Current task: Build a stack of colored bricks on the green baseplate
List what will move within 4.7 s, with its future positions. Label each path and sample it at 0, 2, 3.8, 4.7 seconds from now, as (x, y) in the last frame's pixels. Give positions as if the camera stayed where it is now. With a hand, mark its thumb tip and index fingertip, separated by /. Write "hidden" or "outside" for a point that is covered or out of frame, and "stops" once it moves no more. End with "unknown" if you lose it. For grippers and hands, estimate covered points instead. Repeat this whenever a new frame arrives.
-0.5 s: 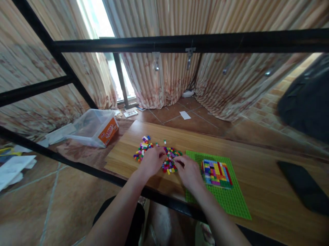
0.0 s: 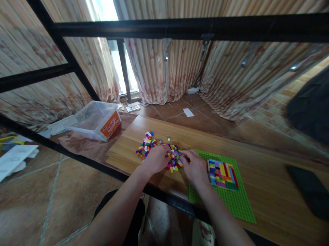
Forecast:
left hand: (166, 158)/(170, 159) (153, 152)/(156, 154) unknown
right hand: (182, 156)/(179, 154) (158, 174)/(154, 172) (171, 162)/(168, 159) (178, 154)/(176, 149)

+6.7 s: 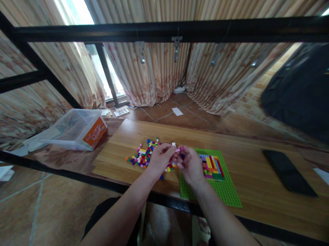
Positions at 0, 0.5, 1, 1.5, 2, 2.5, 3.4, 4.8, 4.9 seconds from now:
long white brick: (174, 145) (172, 145) (164, 149) (156, 153) stops
small pink and purple brick piece: (179, 150) (176, 152) (174, 153) (174, 149) (173, 147) (174, 145) (172, 146) (171, 152) (171, 152)
left hand: (179, 147)/(178, 154) (176, 147)/(175, 154) (154, 149)/(154, 155) (153, 149)/(155, 153) (145, 145)/(150, 140) (141, 145)/(148, 142) (139, 157)/(144, 152) (173, 149)/(171, 153) (173, 149)/(171, 153)
right hand: (183, 147)/(180, 151) (174, 149)/(175, 155) (174, 151)/(176, 150) (172, 148)/(172, 145) (174, 147)/(172, 144) (175, 146)/(172, 146) (174, 147)/(171, 147) stops

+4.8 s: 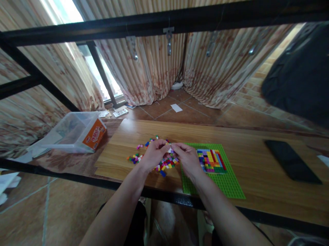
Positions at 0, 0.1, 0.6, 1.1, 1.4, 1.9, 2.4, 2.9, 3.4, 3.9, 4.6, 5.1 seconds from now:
left hand: (172, 146)/(171, 150) (173, 146)/(171, 149) (176, 145)/(171, 149) (176, 144)/(172, 147) (172, 142)/(169, 146) (174, 143)/(170, 146) (177, 146)/(175, 150) (177, 144)/(174, 146) (173, 144)/(170, 147) (150, 146)/(152, 147) (152, 154)/(156, 150) (136, 149)/(139, 146)
right hand: (171, 145)/(170, 147) (172, 145)/(171, 147) (172, 144)/(171, 145) (176, 143)/(175, 146) (174, 145)/(173, 147) (173, 145)/(173, 148) (173, 142)/(173, 146) (177, 142)/(176, 145) (172, 145)/(173, 150) (174, 148)/(174, 144) (174, 153)/(167, 147) (164, 157)/(162, 157)

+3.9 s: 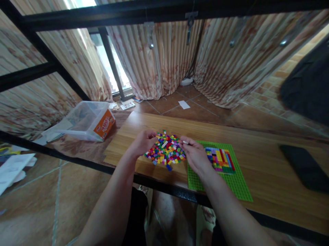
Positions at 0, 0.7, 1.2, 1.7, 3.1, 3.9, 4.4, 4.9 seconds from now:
dark blue brick: (169, 167) (169, 167) (169, 167) (169, 167) (202, 142) (236, 152) (210, 159) (209, 159)
left hand: (158, 139)/(160, 141) (159, 147)/(162, 144) (143, 141)/(146, 139) (137, 153)/(140, 152) (152, 135)/(154, 133) (187, 142)/(186, 142) (201, 156)/(205, 158) (206, 159)/(209, 161)
right hand: (182, 144)/(182, 139) (181, 148)/(174, 142) (172, 151)/(169, 152) (169, 171)/(173, 171) (207, 143)/(200, 141) (239, 153)/(235, 149) (214, 160)/(210, 157) (211, 162)/(210, 158)

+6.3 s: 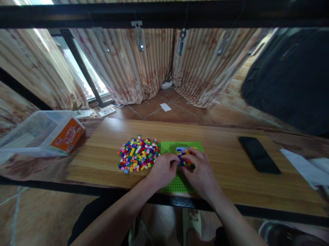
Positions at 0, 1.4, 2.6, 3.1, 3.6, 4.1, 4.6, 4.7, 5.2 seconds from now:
green baseplate with brick stack: (185, 165) (183, 164) (193, 158) (182, 158) stops
long white brick: (138, 150) (138, 150) (138, 150) (140, 145) (142, 139) (181, 157) (197, 157) (198, 159) (190, 160)
left hand: (176, 162)/(182, 164) (176, 160)/(179, 164) (129, 142)/(135, 140) (135, 153)/(137, 150) (139, 143)/(141, 145) (180, 160)/(180, 163) (180, 152)/(181, 161) (176, 151)/(177, 157) (183, 156)/(181, 147)
right hand: (182, 165)/(180, 158) (183, 160)/(187, 150) (203, 163)/(193, 140) (190, 164)/(180, 142) (200, 149)/(199, 137) (186, 161)/(180, 155) (199, 159)/(196, 158) (201, 160)/(198, 160) (193, 161)/(191, 161)

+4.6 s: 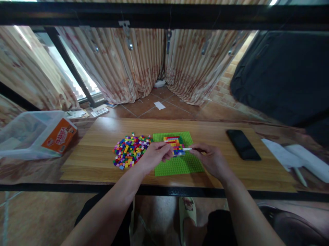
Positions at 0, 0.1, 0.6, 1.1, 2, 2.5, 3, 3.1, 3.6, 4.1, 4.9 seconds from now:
long white brick: (187, 149) (188, 151) (181, 153) (182, 152) (180, 154) stops
small pink brick: hidden hidden hidden hidden hidden (150, 155) (150, 151) (159, 146) (187, 149) stops
left hand: (171, 146)/(173, 154) (168, 145)/(169, 151) (175, 149)/(173, 142) (177, 150)/(173, 140) (146, 131)/(144, 126) (138, 129)/(139, 127) (140, 132)/(143, 129) (142, 133)/(145, 131) (150, 137)/(154, 136) (153, 139)/(156, 139) (154, 141)/(157, 139)
right hand: (189, 151)/(187, 151) (191, 152)/(189, 153) (184, 154)/(183, 154) (183, 153)/(183, 154) (167, 152)/(166, 154) (152, 155)/(149, 156) (151, 152)/(149, 152) (158, 148)/(157, 146) (187, 150)/(187, 148) (184, 149)/(185, 148) (183, 150)/(187, 143)

